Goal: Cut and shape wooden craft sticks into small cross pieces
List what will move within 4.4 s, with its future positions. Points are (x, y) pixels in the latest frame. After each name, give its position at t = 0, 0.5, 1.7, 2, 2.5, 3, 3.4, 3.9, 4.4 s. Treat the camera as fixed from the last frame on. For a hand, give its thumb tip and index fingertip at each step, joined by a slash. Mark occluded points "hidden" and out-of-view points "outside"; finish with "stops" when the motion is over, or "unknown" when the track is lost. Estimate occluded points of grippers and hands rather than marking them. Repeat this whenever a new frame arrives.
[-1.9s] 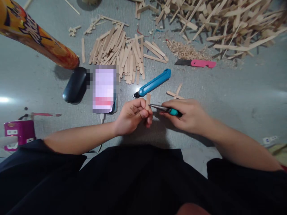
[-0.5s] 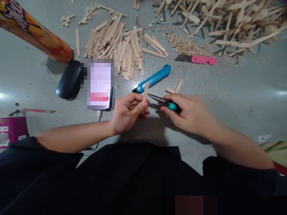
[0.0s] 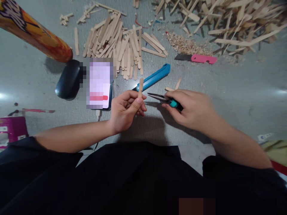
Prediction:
needle-nose pliers with teal and black handles: (170, 102) (171, 96) (173, 98) (165, 104) (162, 108) (162, 108) (163, 109) (164, 112) (165, 106)
wooden craft stick: (140, 91) hidden (75, 39) (138, 98) (140, 100) (140, 102) (141, 103) (142, 106) (142, 101)
left hand: (148, 97)/(144, 100) (90, 56)/(87, 61) (79, 49)/(78, 61) (139, 100)/(137, 106) (142, 105)/(139, 109) (144, 107)/(139, 109) (144, 109)/(140, 110) (147, 114)/(141, 114) (149, 115)/(139, 111)
right hand: (163, 105)/(162, 100) (165, 100)/(164, 95) (166, 102)/(164, 97) (160, 108)/(158, 102) (156, 111)/(157, 106) (155, 111)/(156, 107) (155, 112)/(156, 108) (155, 117)/(157, 117) (162, 108)/(159, 106)

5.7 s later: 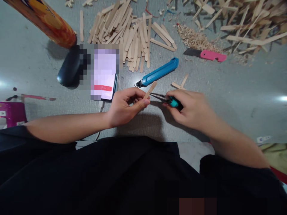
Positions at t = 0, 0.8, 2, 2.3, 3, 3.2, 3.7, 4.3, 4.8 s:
needle-nose pliers with teal and black handles: (170, 100) (170, 100) (168, 102) (168, 101) (169, 102) (168, 103) (167, 110) (168, 99) (168, 97)
wooden craft stick: (148, 93) (148, 93) (147, 94) (147, 94) (148, 94) (147, 96) (143, 101) (145, 90) (145, 89)
left hand: (155, 103)/(148, 102) (153, 101)/(148, 101) (151, 101)/(149, 100) (151, 102)/(148, 100) (151, 102)/(149, 100) (154, 107)/(147, 104) (153, 112)/(140, 105) (154, 103)/(147, 99) (151, 97)/(147, 97)
right hand: (166, 104)/(162, 100) (164, 105)/(163, 102) (162, 106)/(162, 102) (162, 106)/(162, 102) (161, 107)/(163, 103) (162, 107)/(162, 105) (158, 116)/(160, 116) (163, 102)/(162, 99) (166, 101)/(164, 97)

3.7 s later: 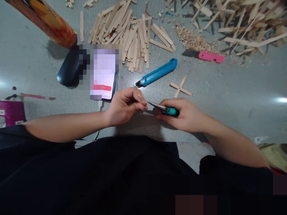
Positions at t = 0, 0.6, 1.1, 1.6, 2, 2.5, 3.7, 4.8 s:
needle-nose pliers with teal and black handles: (166, 110) (167, 99) (167, 98) (167, 98) (167, 96) (169, 99) (167, 103) (162, 104)
wooden craft stick: (142, 101) (144, 90) (144, 89) (143, 89) (145, 90) (147, 93) (147, 97) (143, 98)
left hand: (152, 111)/(139, 105) (152, 103)/(146, 99) (149, 97)/(146, 97) (151, 98)/(146, 96) (149, 97)/(147, 96) (150, 100)/(147, 99) (153, 106)/(146, 104) (151, 109)/(140, 107)
right hand: (157, 116)/(159, 116) (162, 102)/(161, 99) (164, 101)/(162, 98) (163, 101)/(161, 96) (167, 100)/(162, 94) (169, 103)/(163, 99) (164, 107)/(161, 104) (161, 110)/(158, 107)

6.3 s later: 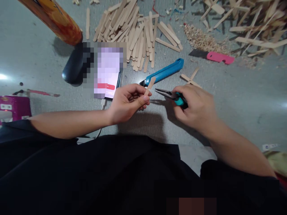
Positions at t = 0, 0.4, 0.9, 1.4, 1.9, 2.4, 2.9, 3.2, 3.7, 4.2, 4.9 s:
needle-nose pliers with teal and black handles: (175, 97) (172, 97) (173, 97) (172, 100) (170, 102) (172, 102) (172, 103) (171, 104) (171, 105) (172, 105) (177, 97)
wooden craft stick: (148, 89) (150, 90) (150, 91) (151, 94) (150, 94) (150, 94) (150, 94) (150, 95) (150, 96) (151, 97) (146, 91)
left hand: (155, 96)/(149, 97) (156, 99)/(149, 99) (156, 100)/(149, 99) (154, 102)/(150, 102) (151, 104)/(149, 104) (150, 104)/(150, 103) (150, 104)/(149, 104) (150, 104)/(149, 104) (150, 104)/(149, 105) (155, 107)/(148, 107) (156, 104)/(144, 101)
right hand: (175, 102)/(170, 96) (172, 101)/(167, 95) (174, 101)/(168, 95) (168, 104)/(166, 100) (165, 106)/(164, 104) (166, 107)/(165, 105) (166, 107)/(165, 105) (165, 108)/(165, 106) (165, 108)/(165, 107) (167, 108)/(166, 107) (173, 101)/(169, 98)

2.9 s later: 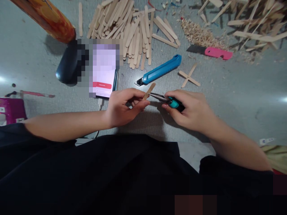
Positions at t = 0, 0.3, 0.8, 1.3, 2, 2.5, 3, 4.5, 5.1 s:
needle-nose pliers with teal and black handles: (170, 101) (169, 101) (169, 102) (170, 103) (175, 94) (170, 96) (172, 94) (169, 102) (169, 102)
left hand: (147, 102)/(147, 102) (147, 102)/(147, 102) (148, 102)/(147, 103) (153, 105)/(146, 105) (154, 102)/(141, 100) (154, 98)/(145, 99) (154, 97)/(146, 97) (150, 105)/(147, 104) (151, 105)/(147, 104)
right hand: (164, 105)/(163, 103) (163, 106)/(163, 104) (163, 106)/(163, 105) (165, 106)/(164, 105) (171, 99)/(167, 96) (167, 100)/(164, 97) (172, 97)/(165, 92) (164, 106)/(161, 105) (163, 106)/(160, 105)

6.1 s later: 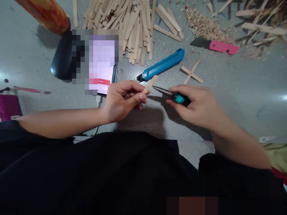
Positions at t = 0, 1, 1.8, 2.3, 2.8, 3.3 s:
needle-nose pliers with teal and black handles: (175, 96) (176, 105) (174, 108) (171, 106) (184, 91) (175, 97)
wooden craft stick: (148, 87) (155, 98) (152, 100) (149, 94) (145, 96) (150, 88)
left hand: (150, 96)/(145, 96) (152, 102)/(151, 105) (156, 109)/(146, 107) (155, 102)/(141, 102) (153, 101)/(139, 101) (155, 92)/(145, 95)
right hand: (167, 102)/(166, 99) (168, 113)/(164, 109) (159, 119)/(165, 118) (161, 111)/(164, 112) (171, 97)/(172, 97) (173, 102)/(165, 97)

